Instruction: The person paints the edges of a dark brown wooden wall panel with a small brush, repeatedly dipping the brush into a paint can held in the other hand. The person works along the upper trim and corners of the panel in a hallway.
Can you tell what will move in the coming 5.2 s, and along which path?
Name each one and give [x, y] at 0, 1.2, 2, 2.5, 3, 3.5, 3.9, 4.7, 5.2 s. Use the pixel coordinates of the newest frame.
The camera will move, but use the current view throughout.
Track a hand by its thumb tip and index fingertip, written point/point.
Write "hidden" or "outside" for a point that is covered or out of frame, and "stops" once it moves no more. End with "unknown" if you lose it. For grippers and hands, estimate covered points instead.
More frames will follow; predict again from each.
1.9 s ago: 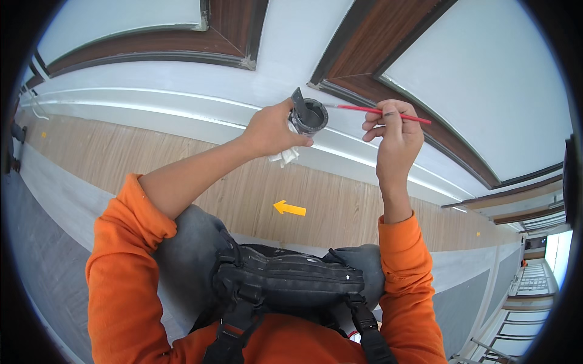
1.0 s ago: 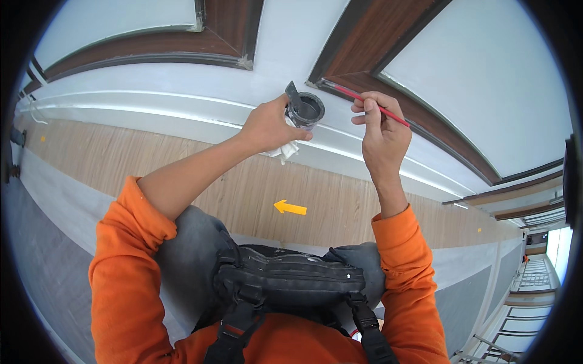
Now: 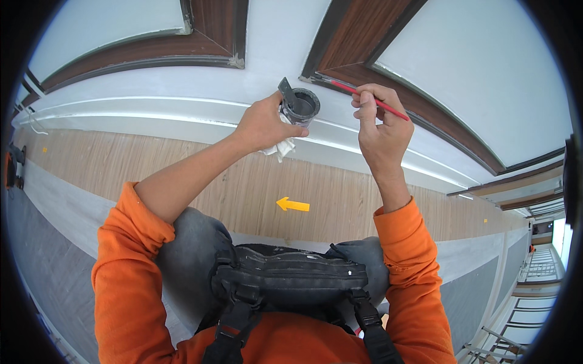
small red paintbrush: [363, 96] [365, 95] [370, 97] [369, 89] [358, 109] [372, 95] [366, 97] [356, 98] [358, 111]
small paint can with scraper and rag: [300, 108] [302, 111] [303, 111] [301, 111] [308, 117] [302, 108] [300, 104] [305, 110] [308, 114]
right hand: [361, 95]/[358, 91] [364, 94]/[362, 90] [370, 95]/[367, 92] [365, 90]/[362, 86] [356, 100]/[352, 103] [389, 91]/[378, 90] [368, 98]/[366, 92] [355, 104]/[353, 97] [358, 106]/[354, 107]

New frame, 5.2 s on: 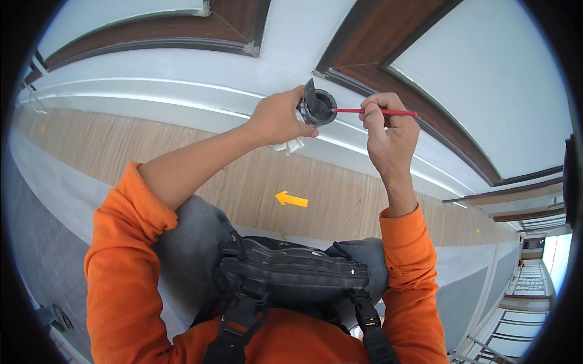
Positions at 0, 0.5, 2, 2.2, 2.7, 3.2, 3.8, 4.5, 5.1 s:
small red paintbrush: [370, 111] [374, 101] [375, 98] [375, 101] [364, 100] [363, 103] [360, 103] [363, 103] [369, 104]
left hand: [313, 136]/[304, 102] [313, 133]/[298, 99] stops
right hand: [370, 106]/[366, 106] [384, 97]/[374, 97] [375, 102]/[373, 97] [373, 104]/[373, 98] [364, 106]/[363, 99] [361, 109]/[360, 101] [360, 108]/[358, 101] [359, 107]/[360, 99] [363, 106]/[363, 100]

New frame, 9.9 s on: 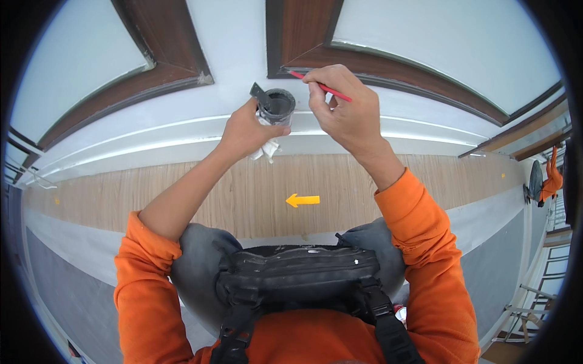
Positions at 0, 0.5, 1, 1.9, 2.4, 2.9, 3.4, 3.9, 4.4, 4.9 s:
small red paintbrush: [319, 85] [322, 80] [387, 75] [361, 82] [281, 205] [280, 178] [261, 115] [236, 115] [292, 71] [189, 54]
small paint can with scraper and rag: [276, 108] [269, 109] [273, 114] [294, 116] [211, 145] [129, 163] [167, 137] [215, 129] hidden hidden
left hand: [287, 133]/[269, 110] [281, 133]/[265, 108] [284, 138]/[268, 115] [298, 143]/[279, 114] [224, 169]/[211, 143] [140, 174]/[127, 167] [183, 151]/[166, 133] [222, 152]/[220, 131] [246, 163]/[259, 135] [226, 185]/[239, 158]
right hand: [314, 88]/[312, 81] [315, 81]/[313, 72] [379, 70]/[375, 70] [365, 79]/[361, 77] [275, 205]/[274, 191] [276, 190]/[277, 181] [272, 133]/[268, 125] [260, 143]/[251, 128] [300, 112]/[290, 95] [194, 49]/[196, 50]

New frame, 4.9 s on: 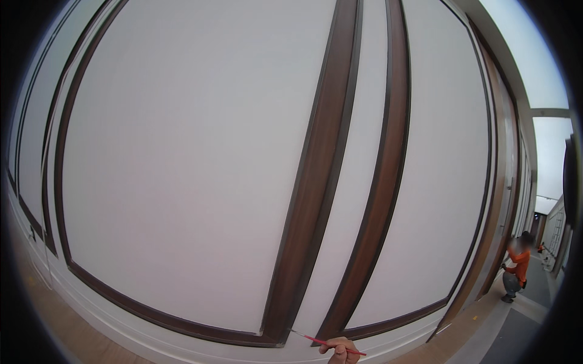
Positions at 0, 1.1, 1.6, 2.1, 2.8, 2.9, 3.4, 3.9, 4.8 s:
small red paintbrush: [329, 345] [383, 324] [368, 318] [352, 321] [329, 331] [325, 345] [308, 363] outside [326, 342]
small paint can with scraper and rag: hidden outside outside outside outside outside outside outside [284, 349]
left hand: outside outside outside outside outside outside outside outside [288, 363]/[279, 349]
right hand: [337, 345]/[326, 343] [412, 317]/[390, 324] [390, 306]/[373, 314] [371, 312]/[360, 315] [338, 322]/[330, 327] [330, 338]/[324, 341] [312, 359]/[309, 362] outside [336, 342]/[329, 341]

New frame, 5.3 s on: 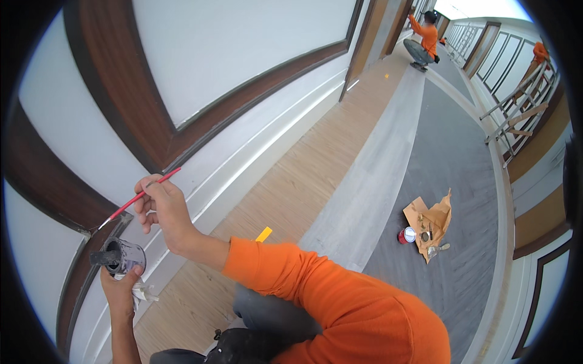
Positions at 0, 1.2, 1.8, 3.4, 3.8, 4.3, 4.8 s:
small red paintbrush: [137, 197] [128, 192] [122, 206] [86, 207] [82, 206] [72, 207] [69, 207]
small paint can with scraper and rag: [123, 258] [138, 212] [138, 215] stops
left hand: [137, 269]/[120, 250] [154, 232]/[135, 215] [154, 236]/[135, 218] [152, 238]/[133, 217] stops
right hand: [145, 182]/[139, 191] [127, 190]/[129, 183] [118, 207]/[122, 203] [85, 210]/[86, 208] [80, 208]/[82, 207] [72, 211]/[74, 210] [69, 214]/[72, 209]

